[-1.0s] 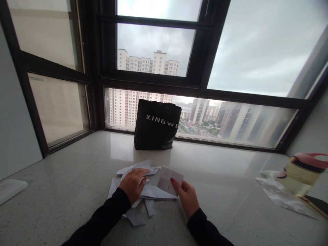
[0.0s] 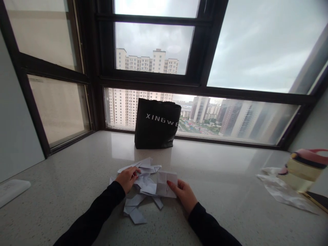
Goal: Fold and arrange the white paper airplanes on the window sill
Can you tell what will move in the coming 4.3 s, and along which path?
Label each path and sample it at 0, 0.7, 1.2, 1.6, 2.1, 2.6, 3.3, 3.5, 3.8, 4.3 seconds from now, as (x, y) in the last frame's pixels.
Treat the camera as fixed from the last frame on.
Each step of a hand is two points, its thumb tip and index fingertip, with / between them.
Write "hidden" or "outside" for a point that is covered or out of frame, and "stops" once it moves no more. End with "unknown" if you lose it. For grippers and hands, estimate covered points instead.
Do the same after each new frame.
square folded paper stack: (167, 184) (167, 184) (167, 184) (166, 183) (166, 184) (164, 186) (162, 188) (162, 190) (159, 188) (187, 168)
small triangular paper plane with tail fins: hidden (131, 171) (130, 165) (129, 156) (129, 156) (123, 164) stops
left hand: (136, 176)/(141, 175) (125, 174)/(133, 169) (126, 169)/(131, 165) (122, 158)/(126, 154) (121, 159)/(124, 153) (155, 182)/(154, 175) (161, 190)/(156, 187) (159, 184)/(156, 188) (156, 180)/(153, 186) (153, 180)/(157, 188)
right hand: (170, 183)/(166, 184) (170, 182)/(165, 182) (170, 182)/(165, 182) (170, 182)/(165, 183) (170, 182)/(165, 182) (168, 184)/(163, 184) (166, 188)/(161, 189) (165, 189)/(160, 191) (165, 188)/(163, 191) (189, 166)/(193, 173)

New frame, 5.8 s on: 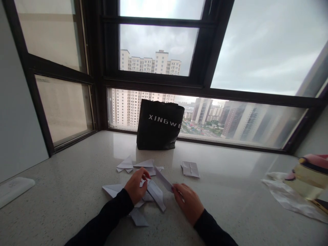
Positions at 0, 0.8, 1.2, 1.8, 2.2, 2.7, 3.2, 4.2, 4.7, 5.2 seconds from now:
boat-shaped folded paper: (164, 180) (177, 175) (175, 178) (180, 187) (169, 195) (164, 198) (166, 194) (167, 196) (165, 186) (174, 176)
boat-shaped folded paper: (155, 193) (160, 188) (157, 181) (158, 168) (164, 205) hidden hidden hidden hidden hidden
left hand: (145, 183)/(149, 179) (156, 187)/(165, 187) (153, 181)/(160, 177) (150, 178)/(152, 168) (160, 201)/(167, 200) (162, 200)/(162, 193) (162, 201)/(163, 188) (161, 200)/(159, 199) (152, 183)/(151, 181) (151, 177)/(155, 171)
right hand: (173, 190)/(169, 192) (182, 181)/(180, 177) (186, 180)/(182, 174) (183, 181)/(185, 168) (173, 190)/(166, 186) (167, 199)/(161, 199) (171, 192)/(172, 196) (169, 196)/(169, 199) (174, 186)/(173, 191) (179, 181)/(176, 183)

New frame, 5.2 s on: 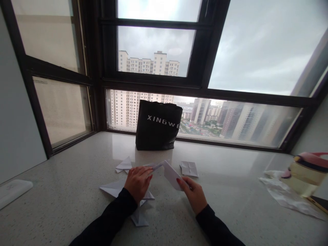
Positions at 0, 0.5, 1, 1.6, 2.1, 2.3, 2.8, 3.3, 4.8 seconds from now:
boat-shaped folded paper: (173, 176) (171, 178) (161, 187) (164, 194) (166, 195) (166, 194) (165, 195) (166, 191) (190, 182)
boat-shaped folded paper: (154, 167) (142, 160) (150, 178) hidden hidden hidden hidden hidden hidden
left hand: (150, 178)/(154, 172) (143, 168)/(137, 159) (161, 193)/(160, 190) (162, 199)/(163, 187) (160, 194)/(158, 195) (160, 193)/(161, 194) (158, 194)/(157, 196) (159, 192)/(156, 195) (159, 192)/(161, 191)
right hand: (178, 181)/(175, 183) (177, 183)/(172, 184) (172, 190)/(169, 190) (170, 196)/(169, 200) (172, 192)/(172, 193) (172, 193)/(172, 193) (170, 194)/(169, 195) (173, 191)/(173, 193) (200, 183)/(201, 180)

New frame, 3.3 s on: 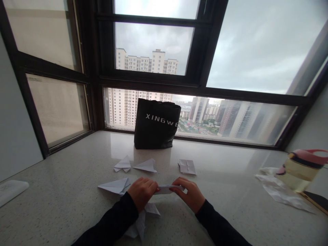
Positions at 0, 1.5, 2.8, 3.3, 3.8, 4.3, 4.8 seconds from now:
boat-shaped folded paper: (165, 189) (189, 180) (194, 180) stops
butterfly-shaped folded paper: hidden (152, 212) (153, 211) (161, 194) (161, 187) (161, 187) (170, 179)
butterfly-shaped folded paper: hidden hidden hidden hidden (136, 199) (136, 201) (148, 180)
left hand: (157, 190)/(154, 193) (158, 190)/(159, 189) (153, 183)/(152, 194) (159, 189)/(156, 197) (138, 170)/(138, 170) (139, 205)/(138, 191) (149, 180)/(148, 172)
right hand: (171, 189)/(171, 191) (198, 180)/(199, 177) (157, 216)/(158, 204) (164, 192)/(166, 195) (164, 189)/(167, 195) (163, 190)/(166, 195) (172, 182)/(172, 182)

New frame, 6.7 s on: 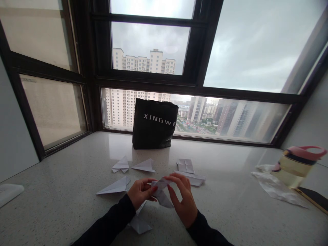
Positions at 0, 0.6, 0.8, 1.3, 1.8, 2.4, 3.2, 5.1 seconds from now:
butterfly-shaped folded paper: (162, 189) (162, 186) (163, 187) (163, 187) (160, 195) (157, 192) (160, 194) (190, 193)
butterfly-shaped folded paper: (140, 223) (140, 223) (140, 223) (136, 224) (157, 209) (152, 195) hidden hidden
left hand: (158, 189)/(158, 184) (160, 189)/(153, 188) (159, 190)/(153, 189) (141, 226)/(145, 203) (160, 200)/(155, 195) (156, 184)/(152, 173) (155, 201)/(154, 200) (161, 198)/(160, 202)
right hand: (170, 188)/(166, 181) (160, 192)/(162, 193) (161, 192)/(164, 194) (163, 189)/(164, 188) (157, 204)/(156, 203) (163, 191)/(160, 187) (162, 200)/(161, 191) (196, 201)/(209, 205)

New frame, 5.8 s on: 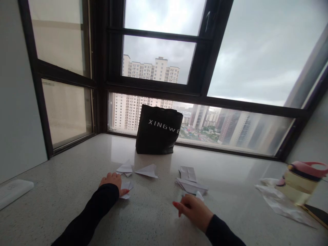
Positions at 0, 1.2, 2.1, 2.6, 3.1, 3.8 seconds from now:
large white paper airplane: (125, 189) (161, 202) (163, 200) (165, 198) (169, 196) (164, 196)
white paper airplane: (148, 172) (153, 186) (157, 186) hidden hidden hidden
left hand: (128, 189)/(123, 183) (148, 197)/(152, 191) (158, 192)/(156, 194) (158, 189)/(163, 199) (162, 198)/(166, 202) (141, 177)/(142, 171)
right hand: (173, 202)/(180, 215) (166, 199)/(160, 199) (168, 198)/(164, 199) (168, 195)/(168, 201) (169, 194)/(168, 200) (168, 197)/(164, 196)

